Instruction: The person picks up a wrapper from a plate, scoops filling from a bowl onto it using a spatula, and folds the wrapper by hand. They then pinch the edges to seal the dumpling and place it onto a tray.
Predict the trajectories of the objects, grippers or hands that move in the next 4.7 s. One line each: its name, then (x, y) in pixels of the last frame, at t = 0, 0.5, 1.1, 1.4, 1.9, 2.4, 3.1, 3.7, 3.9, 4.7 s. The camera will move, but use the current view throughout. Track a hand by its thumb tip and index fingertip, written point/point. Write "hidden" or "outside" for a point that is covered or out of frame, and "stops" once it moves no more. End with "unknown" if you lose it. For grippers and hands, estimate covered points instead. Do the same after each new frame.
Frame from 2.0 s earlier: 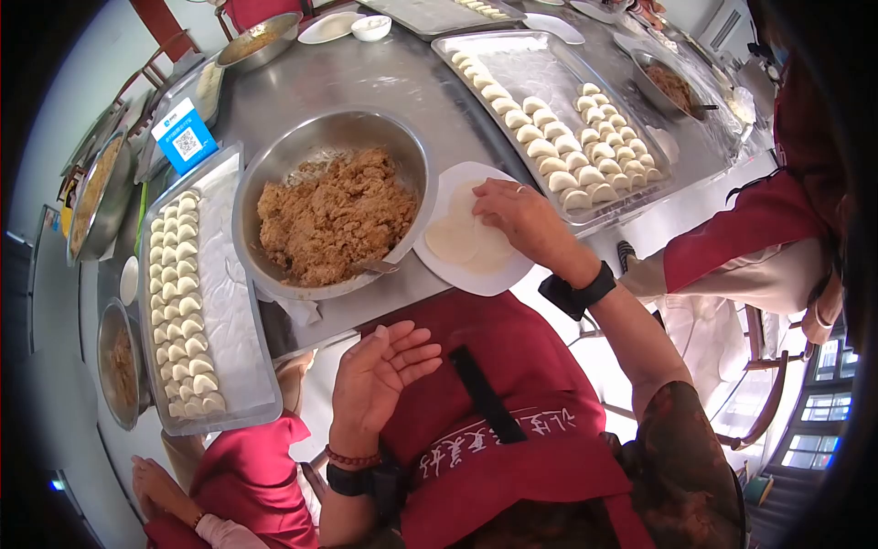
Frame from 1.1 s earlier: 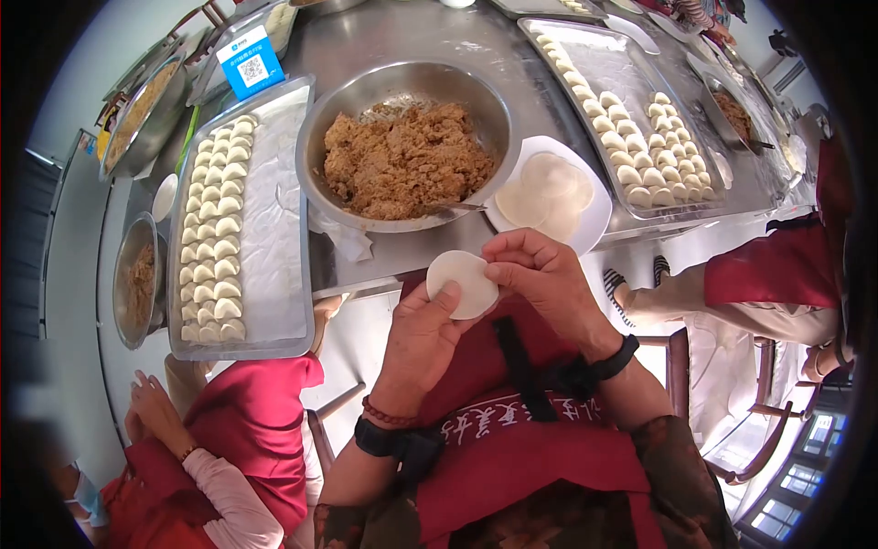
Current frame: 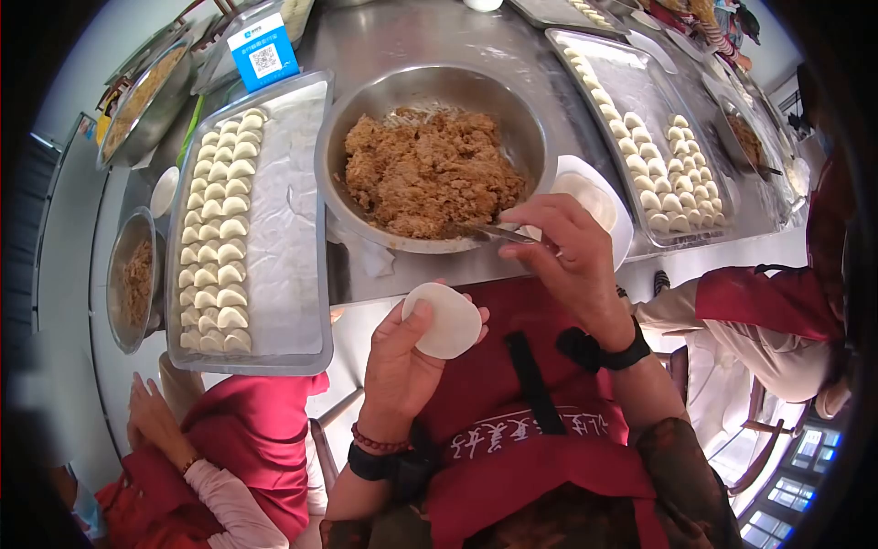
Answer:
round dumpling wrapper: (442, 320) (417, 315) (424, 305) (425, 301) (425, 294) (425, 293) (423, 293) (415, 300) (414, 291) (405, 305)
flat metal spatula: (505, 233) (503, 166) (473, 127) (495, 161) (511, 201) (520, 199) (512, 200) (524, 186) (530, 208) (471, 354)
left hand: (421, 307)/(443, 289) (395, 297)/(419, 284) (398, 287)/(426, 277) unknown
right hand: (508, 248)/(516, 223) (546, 164)/(542, 155) (499, 126)/(484, 122) (518, 164)/(504, 156) (531, 206)/(519, 200) (546, 189)/(525, 193) (526, 192)/(510, 193) (556, 173)/(527, 177) (562, 199)/(534, 194) (508, 382)/(502, 377)

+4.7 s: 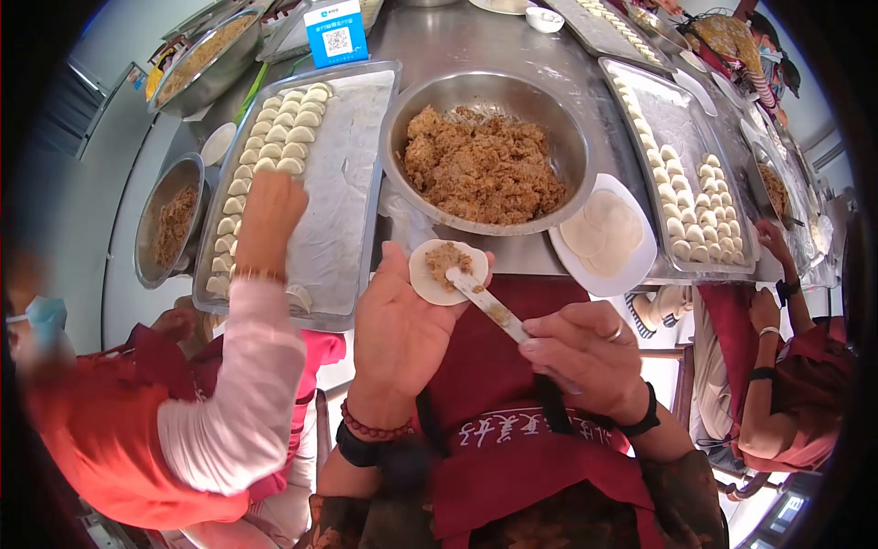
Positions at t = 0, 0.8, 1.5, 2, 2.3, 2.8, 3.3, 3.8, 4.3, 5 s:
round dumpling wrapper: (449, 272) (450, 279) (460, 282) (468, 288) (471, 286) (476, 285) (491, 294) (502, 305) (499, 302) (488, 301)
flat metal spatula: (505, 320) (506, 312) (530, 300) (549, 269) (547, 267) (573, 223) (550, 222) stops
left hand: (384, 245)/(453, 241) (387, 253)/(452, 245) (400, 253)/(463, 253) (409, 255)/(469, 255) (408, 253)/(474, 256) (418, 253)/(481, 256) (427, 254)/(502, 266) (438, 262)/(510, 275) (435, 269)/(498, 269) (512, 305)/(513, 276)
right hand: (533, 354)/(532, 342) (528, 348)/(527, 329) (570, 326)/(565, 304) (593, 253)/(570, 248) (591, 255)/(570, 248) (564, 226)/(563, 212) (558, 281)/(567, 249) (534, 326)/(534, 308) (524, 325)/(528, 309) (509, 298)/(509, 286)

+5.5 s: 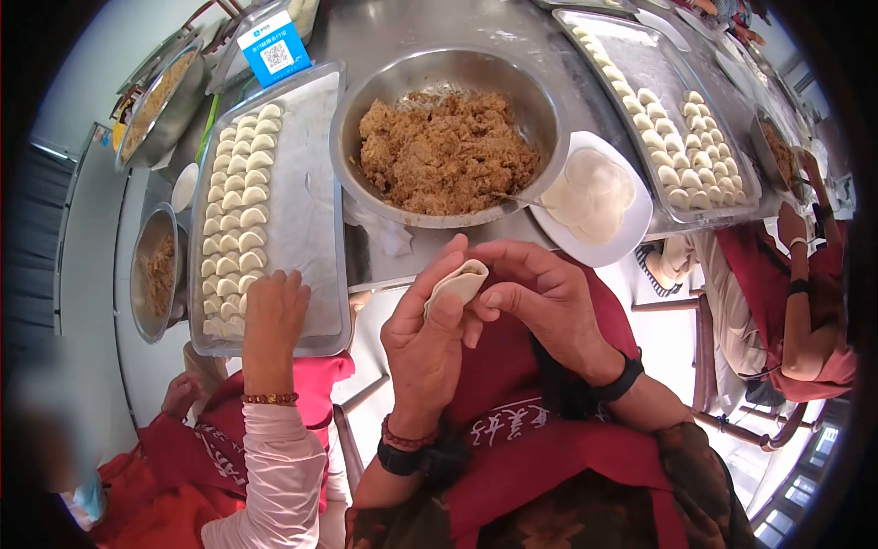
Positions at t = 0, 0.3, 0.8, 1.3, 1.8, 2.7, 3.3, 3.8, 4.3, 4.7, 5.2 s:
round dumpling wrapper: (457, 285) (468, 281) (477, 283) (491, 296) (499, 302) (489, 313) (484, 325) (477, 313) (479, 324) (481, 313) (481, 310)
left hand: (447, 295)/(454, 252) (459, 298)/(461, 247) (477, 295)/(467, 243) (499, 301)/(490, 251) (476, 300)/(494, 263) (428, 276)/(502, 277) (440, 274)/(504, 286) (421, 274)/(503, 279) (436, 269)/(511, 280) (439, 273)/(503, 275) (460, 280)/(504, 276)
right hand: (489, 288)/(480, 252) (493, 282)/(472, 260) (501, 278)/(486, 264) (510, 287)/(496, 265) (512, 297)/(506, 292) (508, 307)/(507, 300) (496, 324)/(487, 309) (492, 310)/(487, 297) (487, 331)/(473, 310) (494, 315)/(486, 300) (492, 314)/(489, 299)

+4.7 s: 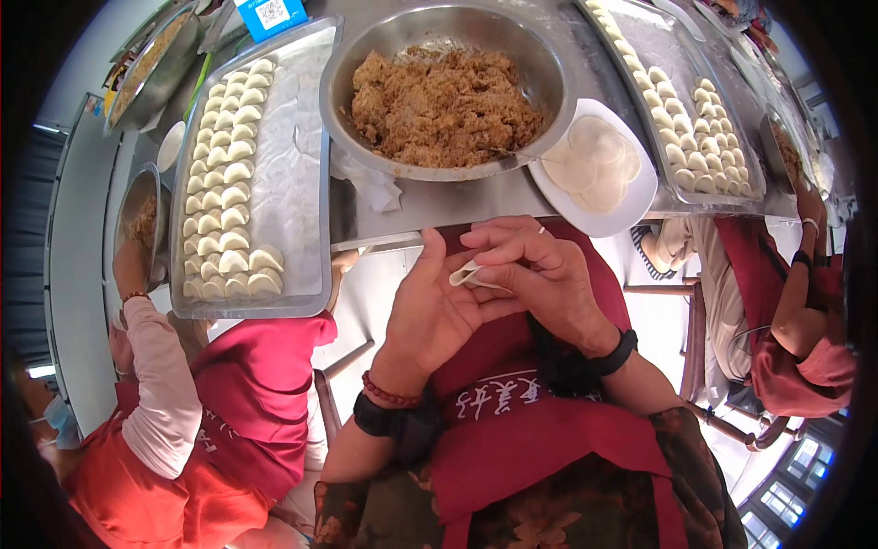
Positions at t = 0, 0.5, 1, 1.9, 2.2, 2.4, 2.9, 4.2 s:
round dumpling wrapper: (473, 276) (473, 272) (475, 271) (489, 268) (486, 271) (490, 265) hidden (480, 270)
left hand: (430, 230)/(499, 237) (451, 239)/(500, 237) (443, 231)/(499, 234) (453, 242)/(497, 241) (438, 233)/(502, 234) (436, 231)/(499, 230) (434, 234)/(496, 233) (432, 242)/(491, 233)

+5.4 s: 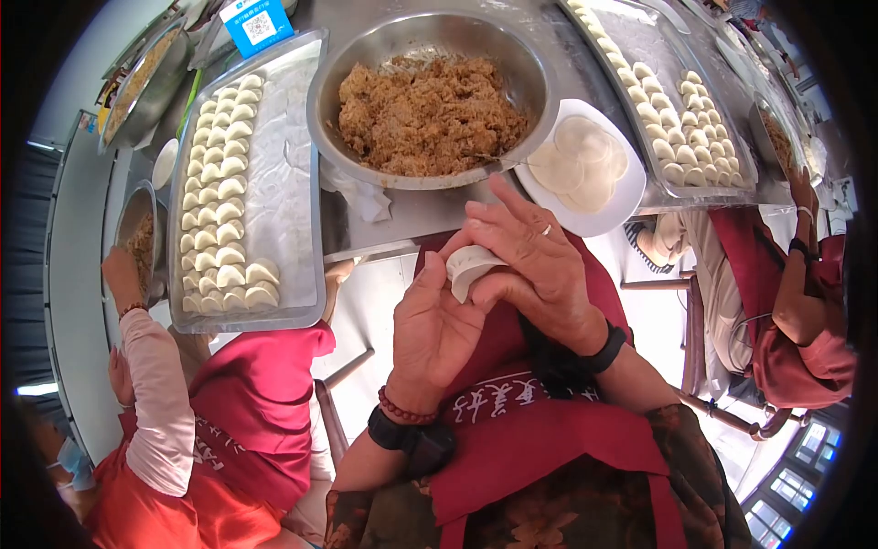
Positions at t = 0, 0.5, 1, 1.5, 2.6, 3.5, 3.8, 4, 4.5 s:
round dumpling wrapper: (472, 269) (469, 272) (474, 280) hidden (594, 231) (642, 59) stops
left hand: (427, 253)/(464, 229) (409, 254)/(468, 233) (412, 249)/(477, 246) (414, 254)/(478, 249) (503, 207)/(566, 236) (462, 234)/(497, 256) (465, 235)/(499, 255) (455, 239)/(490, 255) (477, 224)/(507, 234)
right hand: (476, 288)/(469, 237) (481, 284)/(470, 263) (478, 303)/(472, 292) (483, 313)/(470, 288) (606, 217)/(587, 215) (636, 49)/(631, 48) (632, 56)/(625, 52) (634, 55)/(627, 50) (619, 120)/(614, 101)

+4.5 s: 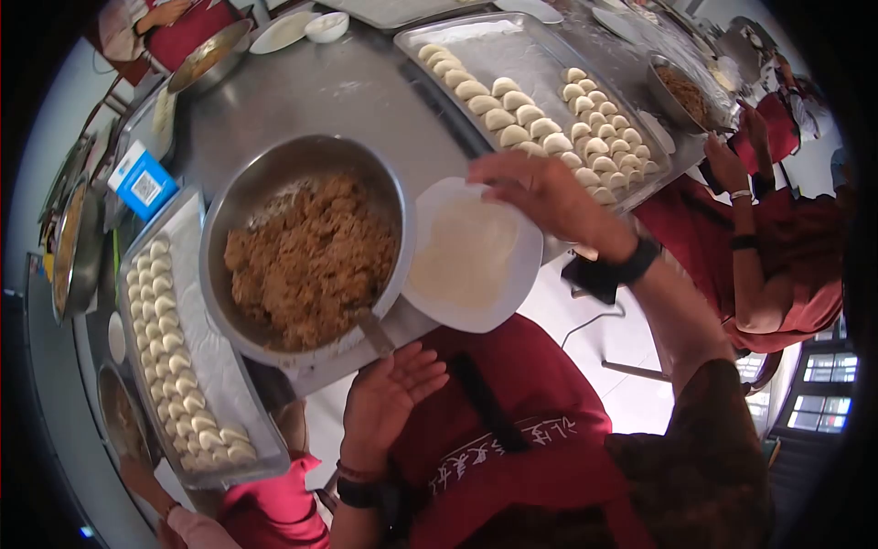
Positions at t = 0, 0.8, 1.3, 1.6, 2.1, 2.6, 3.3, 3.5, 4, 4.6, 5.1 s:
flat metal spatula: (373, 331) (373, 331) (373, 331) (373, 331) (373, 331) (370, 320) (301, 224) (314, 248) (346, 297) (333, 295) (338, 310)
round dumpling wrapper: (477, 231) (463, 236) (492, 204) (436, 329) (368, 395) (343, 413) (336, 405) (334, 400) (328, 395) (326, 394) (321, 392)
left hand: (383, 354)/(416, 347) (380, 369)/(415, 364) (383, 367)/(416, 361) (395, 375)/(429, 348) (349, 404)/(364, 371) (316, 409)/(338, 384) (316, 401)/(333, 381) (314, 396)/(331, 374) (307, 392)/(325, 366) (298, 390)/(319, 365) (291, 389)/(313, 360)
right hand: (487, 200)/(477, 179) (457, 256)/(459, 251) (526, 184)/(499, 190) (472, 298)/(438, 288) (414, 345)/(410, 306) (376, 326)/(371, 312) (306, 219)/(299, 217) (329, 240)/(318, 236) (363, 299)/(349, 295) (347, 294)/(332, 289) (347, 304)/(334, 301)

